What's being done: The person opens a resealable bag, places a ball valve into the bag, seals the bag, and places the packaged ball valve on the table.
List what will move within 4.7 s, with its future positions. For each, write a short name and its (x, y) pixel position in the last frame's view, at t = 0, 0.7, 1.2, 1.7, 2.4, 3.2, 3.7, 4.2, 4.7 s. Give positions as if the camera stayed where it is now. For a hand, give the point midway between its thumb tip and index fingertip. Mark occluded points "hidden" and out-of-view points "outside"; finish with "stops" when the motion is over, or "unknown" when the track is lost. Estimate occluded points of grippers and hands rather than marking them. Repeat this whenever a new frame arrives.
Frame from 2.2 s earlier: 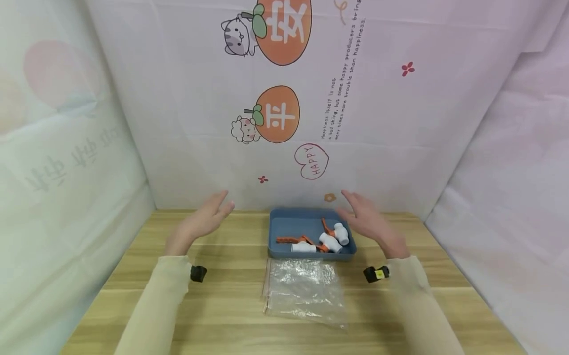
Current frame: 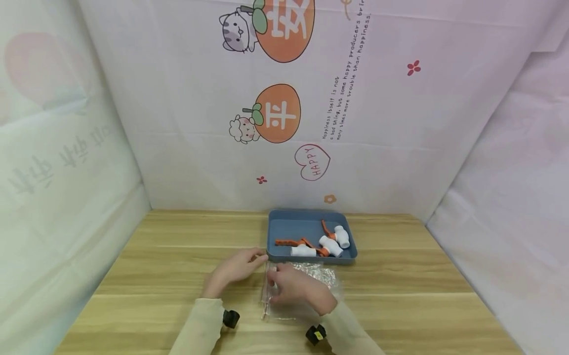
clear resealable plastic bag: (300, 286) (301, 283) (300, 273) (292, 251) (291, 250) (274, 250) (275, 251) (275, 252) (275, 245)
left hand: (273, 256) (268, 264) (274, 264) (273, 256) (284, 264) (288, 267) (291, 266) (291, 268) (287, 261)
right hand: (277, 296) (283, 279) (281, 270) (281, 264) (284, 250) (281, 254) (282, 254) (286, 257) (285, 247)

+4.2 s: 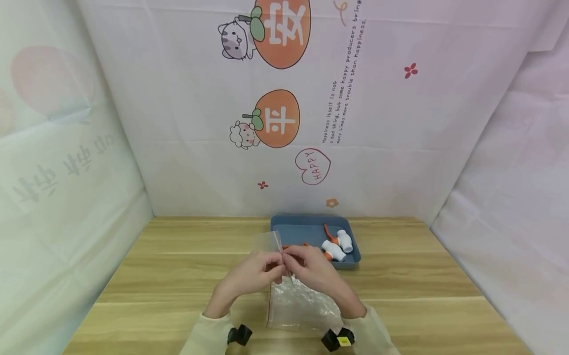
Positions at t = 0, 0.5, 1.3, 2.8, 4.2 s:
clear resealable plastic bag: (276, 255) (276, 249) (278, 245) (284, 247) (284, 248)
left hand: (292, 272) (288, 264) stops

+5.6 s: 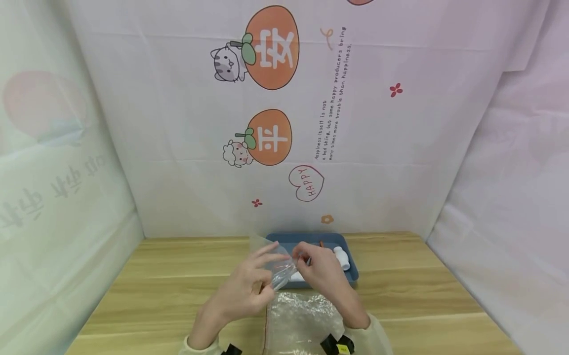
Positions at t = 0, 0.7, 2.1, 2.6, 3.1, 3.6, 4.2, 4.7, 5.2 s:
clear resealable plastic bag: (276, 263) (282, 266) (279, 268) (277, 268) (270, 271) (267, 274) stops
left hand: (269, 292) (272, 283) (289, 271) (287, 270) (280, 264) stops
right hand: (302, 259) (309, 252) (296, 259) (293, 258) (292, 254) (295, 256) (299, 269) stops

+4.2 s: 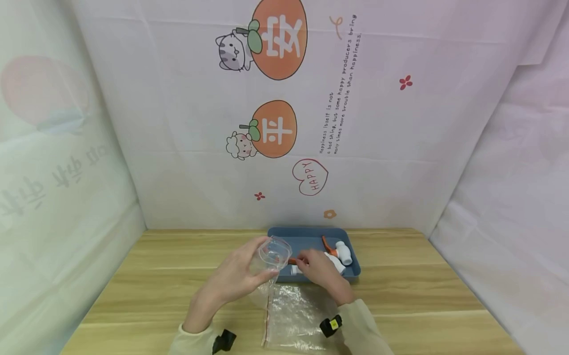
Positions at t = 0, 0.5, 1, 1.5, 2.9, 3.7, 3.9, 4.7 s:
white ball valve with orange handle: (300, 268) (300, 268) (299, 267) (296, 265) (291, 264) (294, 247) (297, 239) (319, 223)
right hand: (302, 264) (303, 266) (301, 264) (297, 265) (293, 266) (300, 242) (306, 233) (324, 216)

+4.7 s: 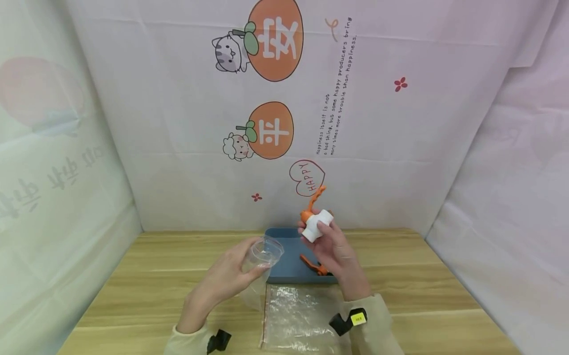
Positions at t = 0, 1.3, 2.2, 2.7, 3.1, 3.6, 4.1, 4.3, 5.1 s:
clear resealable plastic bag: (259, 271) (269, 261) (272, 261) (271, 264) (278, 268) (277, 278) (280, 287) (282, 287) (270, 273)
white ball valve with orange handle: (316, 223) (298, 235) (292, 242) (292, 247) (293, 248) (292, 253) (289, 264) (288, 273) (273, 268)
left hand: (273, 254) (280, 255) (283, 253) (285, 253) (293, 257) (284, 248) (284, 263) (285, 262) (276, 248)
right hand: (320, 217) (299, 236) (295, 240) (296, 243) (297, 243) (300, 250) (295, 267) (295, 269) (296, 276)

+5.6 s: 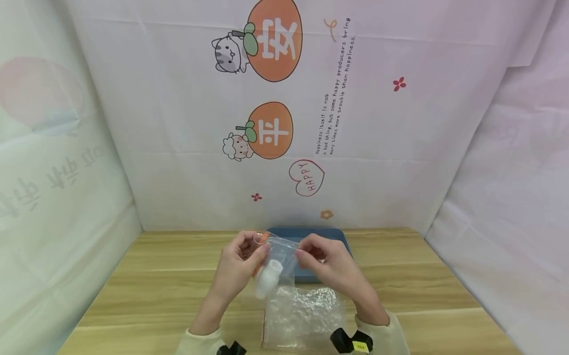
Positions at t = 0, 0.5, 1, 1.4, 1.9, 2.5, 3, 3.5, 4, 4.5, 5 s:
clear resealable plastic bag: (274, 268) (285, 268) (292, 268) (290, 272) (287, 276) (289, 288) (293, 290) (288, 290) (285, 294) stops
white ball valve with orange handle: (267, 275) (279, 280) (287, 280) (283, 282) (277, 291) (282, 300) (291, 297) (280, 301) (277, 305) (278, 305) (282, 311)
left hand: (274, 245) (274, 249) (276, 253) (277, 256) (281, 258) (293, 267) (286, 271) stops
right hand: (302, 257) (308, 245) (316, 241) (321, 244) (304, 257) (294, 270) (296, 272) (296, 273) (292, 275) stops

